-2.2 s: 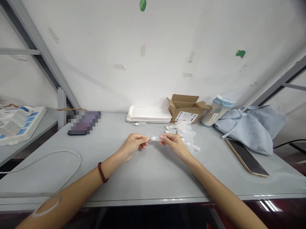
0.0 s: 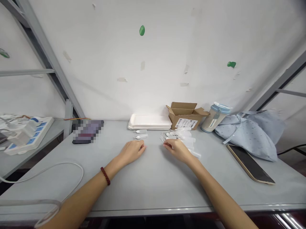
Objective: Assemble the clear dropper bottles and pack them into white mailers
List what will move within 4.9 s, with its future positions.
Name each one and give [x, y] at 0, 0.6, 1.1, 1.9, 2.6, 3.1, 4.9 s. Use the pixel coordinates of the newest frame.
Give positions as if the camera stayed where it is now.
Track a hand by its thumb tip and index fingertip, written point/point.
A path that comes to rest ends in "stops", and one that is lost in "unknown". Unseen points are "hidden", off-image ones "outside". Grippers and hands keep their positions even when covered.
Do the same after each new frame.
clear dropper bottle with white cap: hidden [171, 143] [169, 147] [163, 152] [163, 148] [162, 149] [160, 148]
left hand: [144, 146]/[142, 150] [147, 146]/[148, 145] [147, 144]/[146, 142] [152, 146]/[154, 149] [154, 147]/[155, 152] [154, 147]/[154, 154] [152, 146]/[152, 153]
right hand: [166, 145]/[164, 148] [169, 147]/[169, 142] [167, 147]/[168, 148] [159, 147]/[162, 154] [161, 146]/[164, 153] [161, 146]/[165, 153] unknown

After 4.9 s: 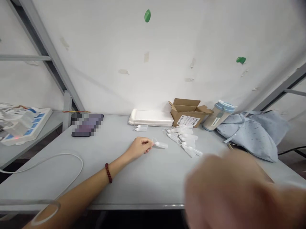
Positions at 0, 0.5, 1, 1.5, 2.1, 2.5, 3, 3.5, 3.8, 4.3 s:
clear dropper bottle with white cap: [161, 145] [158, 147] [157, 140] [158, 138] [157, 143] [148, 132] [144, 134] [141, 133] stops
clear dropper bottle with white cap: hidden hidden hidden hidden hidden hidden [172, 135] [170, 137] [166, 135] [163, 140]
left hand: [153, 143]/[152, 149] [153, 145]/[153, 150] [152, 141]/[151, 146] [147, 136]/[150, 140] [150, 141]/[148, 148] [142, 131]/[140, 136] [139, 136]/[140, 133] [136, 134]/[137, 131] [147, 140]/[149, 134] [152, 140]/[154, 140]

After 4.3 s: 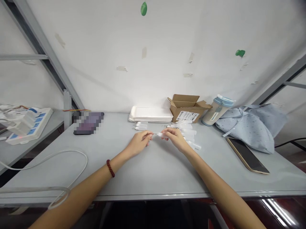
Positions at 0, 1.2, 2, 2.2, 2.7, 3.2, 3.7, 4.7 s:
clear dropper bottle with white cap: [163, 135] [161, 137] [161, 138] [160, 139] [159, 140] [161, 137] [163, 136] [142, 131]
left hand: [152, 135]/[154, 135] [154, 134]/[152, 141] [154, 134]/[151, 139] [154, 136]/[151, 140] [155, 136]/[152, 142] [155, 136]/[153, 139] [152, 133]/[152, 137] [136, 133]/[133, 136]
right hand: [164, 133]/[161, 136] [162, 134]/[160, 137] [161, 136]/[158, 135] [160, 137]/[157, 136] [159, 137]/[157, 135] [160, 134]/[159, 133] [162, 134]/[161, 133] [175, 130]/[171, 129]

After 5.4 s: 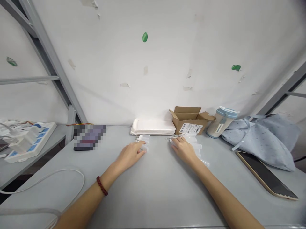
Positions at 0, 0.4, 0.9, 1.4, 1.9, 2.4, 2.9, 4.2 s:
clear dropper bottle with white cap: hidden [172, 144] [168, 147] [165, 149] [165, 147] [163, 149] stops
left hand: [144, 150]/[145, 144] [142, 148]/[144, 143] [153, 153]/[154, 148] [155, 152]/[156, 148] [153, 147]/[155, 151] [152, 146]/[156, 149] [153, 147]/[156, 150] [153, 148]/[153, 156]
right hand: [174, 146]/[172, 142] [172, 145]/[170, 144] [168, 143]/[166, 148] [167, 145]/[164, 149] [167, 145]/[164, 147] [164, 148]/[162, 148] stops

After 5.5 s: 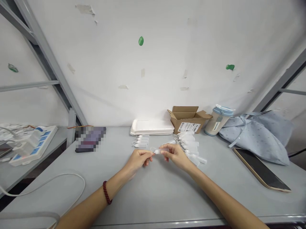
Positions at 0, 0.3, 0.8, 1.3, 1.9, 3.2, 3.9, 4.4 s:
clear dropper bottle with white cap: [161, 151] [163, 148] [161, 153] [155, 144] [144, 135] stops
clear dropper bottle with white cap: hidden hidden hidden hidden [169, 144] [163, 145] [160, 147] [159, 148]
left hand: [153, 153]/[153, 160] [154, 150]/[154, 153] [155, 154]/[152, 161] [149, 144]/[147, 148] [136, 137]/[137, 134] [154, 151]/[153, 152] [152, 145]/[150, 151] [153, 146]/[150, 153]
right hand: [160, 151]/[159, 150] [163, 147]/[160, 146] [160, 153]/[158, 153] [165, 144]/[164, 143] [175, 144]/[167, 142] [168, 147]/[161, 144] [164, 149]/[158, 146] [165, 150]/[156, 147]

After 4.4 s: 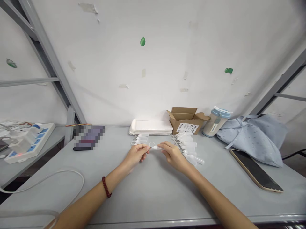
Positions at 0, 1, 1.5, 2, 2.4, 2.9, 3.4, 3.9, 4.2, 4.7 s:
clear dropper bottle with white cap: [158, 148] [160, 152] [160, 152] [160, 151] [155, 144] [154, 146] [155, 148] [156, 144] [155, 145] [143, 137]
left hand: [151, 146]/[149, 153] [153, 149]/[151, 155] [153, 150]/[151, 154] [152, 149]/[150, 155] [148, 145]/[147, 149] [147, 143]/[147, 148] [149, 148]/[148, 154] [146, 142]/[148, 145] [148, 144]/[147, 148] [137, 137]/[137, 139]

